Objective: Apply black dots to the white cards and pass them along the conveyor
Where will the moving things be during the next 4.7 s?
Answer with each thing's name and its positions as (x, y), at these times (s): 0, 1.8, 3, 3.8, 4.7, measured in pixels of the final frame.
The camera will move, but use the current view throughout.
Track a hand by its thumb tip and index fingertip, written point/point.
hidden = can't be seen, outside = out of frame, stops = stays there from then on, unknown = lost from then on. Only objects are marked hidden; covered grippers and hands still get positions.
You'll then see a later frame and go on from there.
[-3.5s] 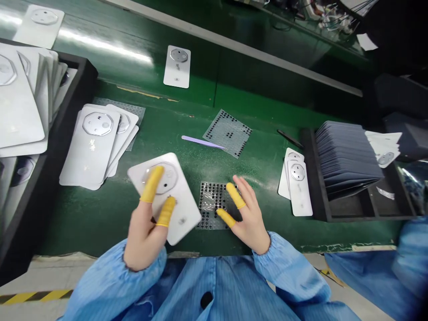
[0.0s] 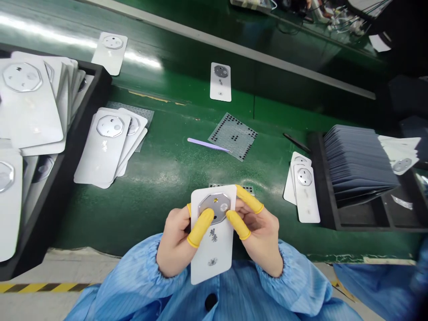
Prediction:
white card with octagonal camera plate: (213, 234) (314, 191) (305, 191) stops
white card with octagonal camera plate: (221, 82) (221, 82) (156, 186) (210, 227) (203, 222)
left hand: (216, 222)/(218, 221) (204, 206)/(208, 189) (171, 193)/(151, 167) (217, 221)/(223, 220) (206, 222)/(195, 191)
right hand: (228, 213)/(227, 205) (315, 174)/(317, 167) (216, 226)/(215, 209) (230, 223)/(221, 214) (227, 222)/(220, 213)

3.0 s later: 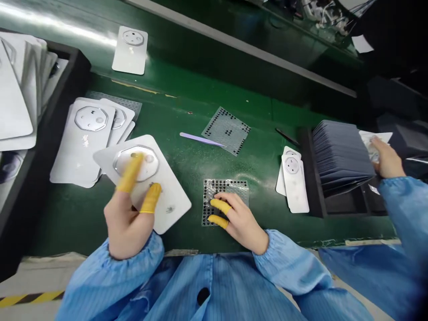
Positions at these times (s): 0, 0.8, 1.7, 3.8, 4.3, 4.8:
white card with octagonal camera plate: (147, 183) (208, 223) (201, 217) (179, 219) (212, 236) (212, 238)
clear sheet of black dots: (225, 202) (228, 192) (229, 191) (231, 190) (222, 196) (220, 196)
left hand: (164, 190)/(140, 163) (213, 217)/(219, 215) (201, 218)/(190, 187) (185, 205)/(186, 188) (215, 221)/(219, 217) (215, 220)/(221, 216)
right hand: (212, 222)/(210, 205) (225, 217)/(217, 209) (223, 217)/(216, 208) (231, 211)/(226, 201) (225, 219)/(218, 211) (222, 220)/(211, 212)

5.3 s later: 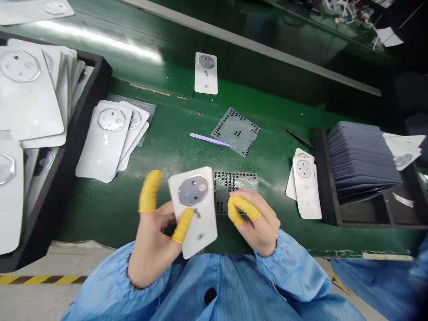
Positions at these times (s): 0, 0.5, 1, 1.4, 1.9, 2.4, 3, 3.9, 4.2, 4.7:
white card with octagonal camera plate: (216, 227) (217, 213) (216, 217) (227, 212) (314, 188) (308, 185) stops
white card with octagonal camera plate: (206, 73) (206, 73) (206, 73) (206, 73) (206, 73) (222, 70) hidden (210, 221) (210, 221) (184, 212)
right hand: (233, 206)/(228, 202) (219, 231)/(214, 214) (218, 227)/(212, 202) (227, 210)/(239, 181) (313, 171)/(311, 160) (223, 71)/(239, 71) (221, 217)/(222, 199) (233, 219)/(227, 209) (228, 215)/(219, 207) (227, 204)/(223, 198)

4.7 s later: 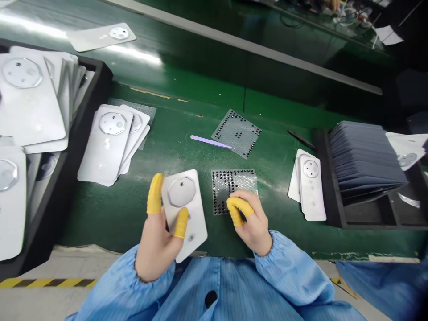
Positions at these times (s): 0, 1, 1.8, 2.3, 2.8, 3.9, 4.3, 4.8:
white card with octagonal camera plate: (185, 214) (213, 217) (218, 226) (216, 226) (212, 218) (221, 229) (214, 228) (191, 219)
left hand: (190, 212)/(188, 188) (214, 228)/(209, 191) (213, 233)/(200, 191) (214, 237)/(207, 198) (217, 208)/(211, 196) (213, 217)/(221, 219) (210, 211)/(218, 206) (192, 213)/(191, 184)
right hand: (229, 206)/(225, 200) (222, 233)/(217, 209) (229, 238)/(220, 213) (231, 239)/(218, 219) (230, 219)/(233, 198) (229, 218)/(220, 214) (222, 204)/(219, 202) (232, 198)/(227, 195)

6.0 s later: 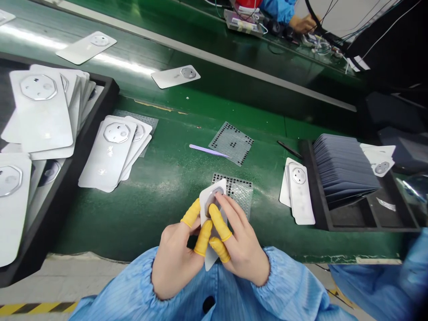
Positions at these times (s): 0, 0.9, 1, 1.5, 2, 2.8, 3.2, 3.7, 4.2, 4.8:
white card with octagonal camera plate: (213, 221) (217, 235) (215, 235) (257, 209) (295, 196) stops
white card with octagonal camera plate: (176, 77) (176, 77) (176, 77) (176, 77) (176, 77) (167, 163) (163, 206) (203, 228) (207, 229) (201, 223)
left hand: (203, 229)/(215, 220) (211, 216)/(214, 206) (212, 213)/(216, 213) (198, 201)/(205, 195) (196, 207)/(202, 203) (188, 198)/(192, 190) (174, 192)/(162, 171) (214, 219)/(215, 214) (215, 223)/(220, 219) (203, 220)/(214, 215)
right hand: (216, 242)/(212, 210) (229, 219)/(230, 194) (223, 222)/(223, 195) (263, 194)/(269, 180) (247, 150)/(247, 136) unknown

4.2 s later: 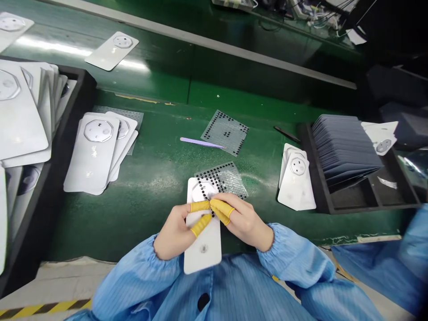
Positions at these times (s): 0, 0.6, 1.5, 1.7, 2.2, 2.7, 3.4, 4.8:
white card with octagonal camera plate: (203, 225) (197, 218) (182, 220) (155, 223) (189, 241) (198, 216) (202, 209) (210, 217)
clear sheet of black dots: (221, 185) (225, 196) (224, 195) (223, 192) (225, 191) (227, 191) (226, 182) (226, 182)
left hand: (212, 217)/(217, 213) (201, 215)/(211, 209) (187, 214)/(196, 206) (165, 215)/(166, 195) (199, 232)/(209, 223) (202, 200)/(202, 185) (210, 203)/(172, 173) (210, 210)/(202, 186)
right hand: (220, 212)/(208, 204) (213, 206)/(209, 206) (216, 203)/(211, 202) (220, 204)/(211, 197) (219, 203)/(209, 202) (215, 207)/(207, 203) (232, 204)/(229, 195) (227, 221)/(214, 200)

